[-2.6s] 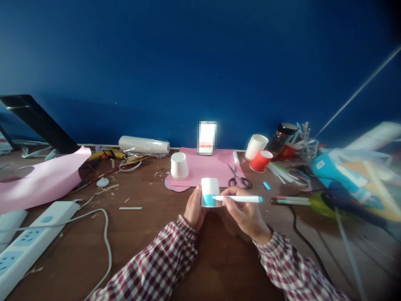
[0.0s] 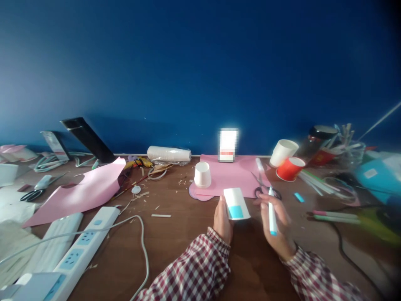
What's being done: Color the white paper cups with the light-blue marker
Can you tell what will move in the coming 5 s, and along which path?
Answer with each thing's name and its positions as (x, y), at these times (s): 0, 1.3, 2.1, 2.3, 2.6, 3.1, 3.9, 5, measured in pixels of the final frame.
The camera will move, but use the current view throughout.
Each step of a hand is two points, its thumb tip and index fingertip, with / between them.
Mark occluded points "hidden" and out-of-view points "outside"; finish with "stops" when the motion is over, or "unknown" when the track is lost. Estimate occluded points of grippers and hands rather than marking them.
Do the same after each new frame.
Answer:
white paper cup with light-blue patch: (236, 204) (241, 199) (235, 203) (232, 200) (228, 198) (231, 201) (234, 203) (237, 205)
light-blue marker with white barrel: (272, 212) (270, 210) (261, 218) (260, 214) (275, 195) (279, 198) (274, 201) (272, 201)
left hand: (224, 193)/(235, 196) (236, 200)/(239, 191) (225, 192)/(237, 196) (221, 189)/(235, 194) (218, 187)/(231, 188) (222, 188)/(232, 190) (225, 189)/(236, 193) (226, 189)/(238, 194)
right hand: (264, 205)/(260, 197) (256, 205)/(259, 197) (251, 216)/(247, 209) (246, 213)/(245, 204) (263, 190)/(258, 181) (261, 196)/(258, 192) (259, 198)/(256, 197) (258, 198)/(254, 201)

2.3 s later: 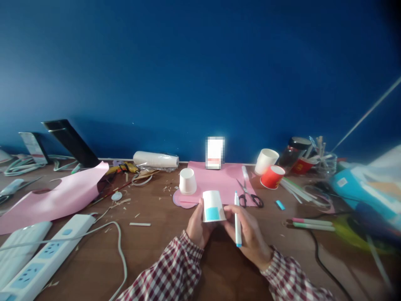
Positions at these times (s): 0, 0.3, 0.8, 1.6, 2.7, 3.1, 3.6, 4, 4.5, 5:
white paper cup with light-blue patch: (213, 207) (211, 205) (213, 208) (216, 210) (218, 212) stops
light-blue marker with white barrel: (237, 221) (252, 202) (255, 205) (251, 207) stops
right hand: (225, 220)/(224, 210) (241, 197)/(237, 188) (240, 203)/(237, 199) (237, 204)/(235, 203) (236, 205)/(233, 207) stops

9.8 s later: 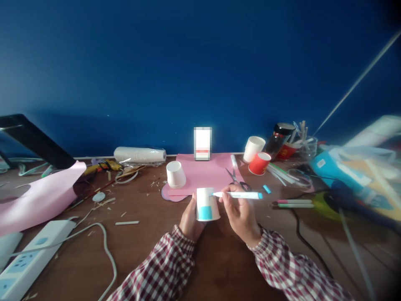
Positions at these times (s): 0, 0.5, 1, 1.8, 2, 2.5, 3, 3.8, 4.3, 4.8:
white paper cup with light-blue patch: (207, 205) (207, 204) (206, 203) (205, 203) (206, 203) (206, 203) (205, 203) (205, 196) (209, 198) (210, 198)
left hand: (197, 190)/(211, 193) (196, 190)/(209, 193) (196, 189)/(210, 193) (196, 189)/(211, 194) (196, 190)/(209, 193) (195, 190)/(207, 195) (196, 189)/(210, 194) (197, 191)/(208, 189) (206, 196)/(212, 193) (207, 196)/(214, 193)

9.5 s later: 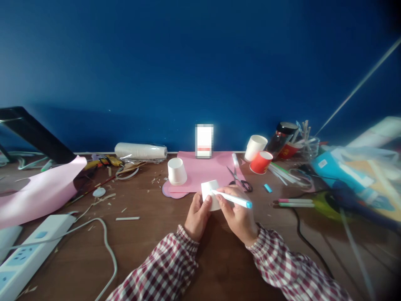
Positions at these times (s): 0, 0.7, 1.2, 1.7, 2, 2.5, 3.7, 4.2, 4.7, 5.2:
light-blue marker with white barrel: (234, 199) (238, 193) (239, 195) (236, 197) (235, 197) (236, 196) (234, 195) (236, 194) stops
right hand: (220, 195)/(217, 192) (225, 190)/(223, 190) (226, 191)/(223, 189) (224, 193)/(222, 190) (222, 194)/(220, 191) (222, 193)/(220, 190) (222, 193)/(220, 194) (223, 191)/(221, 192) stops

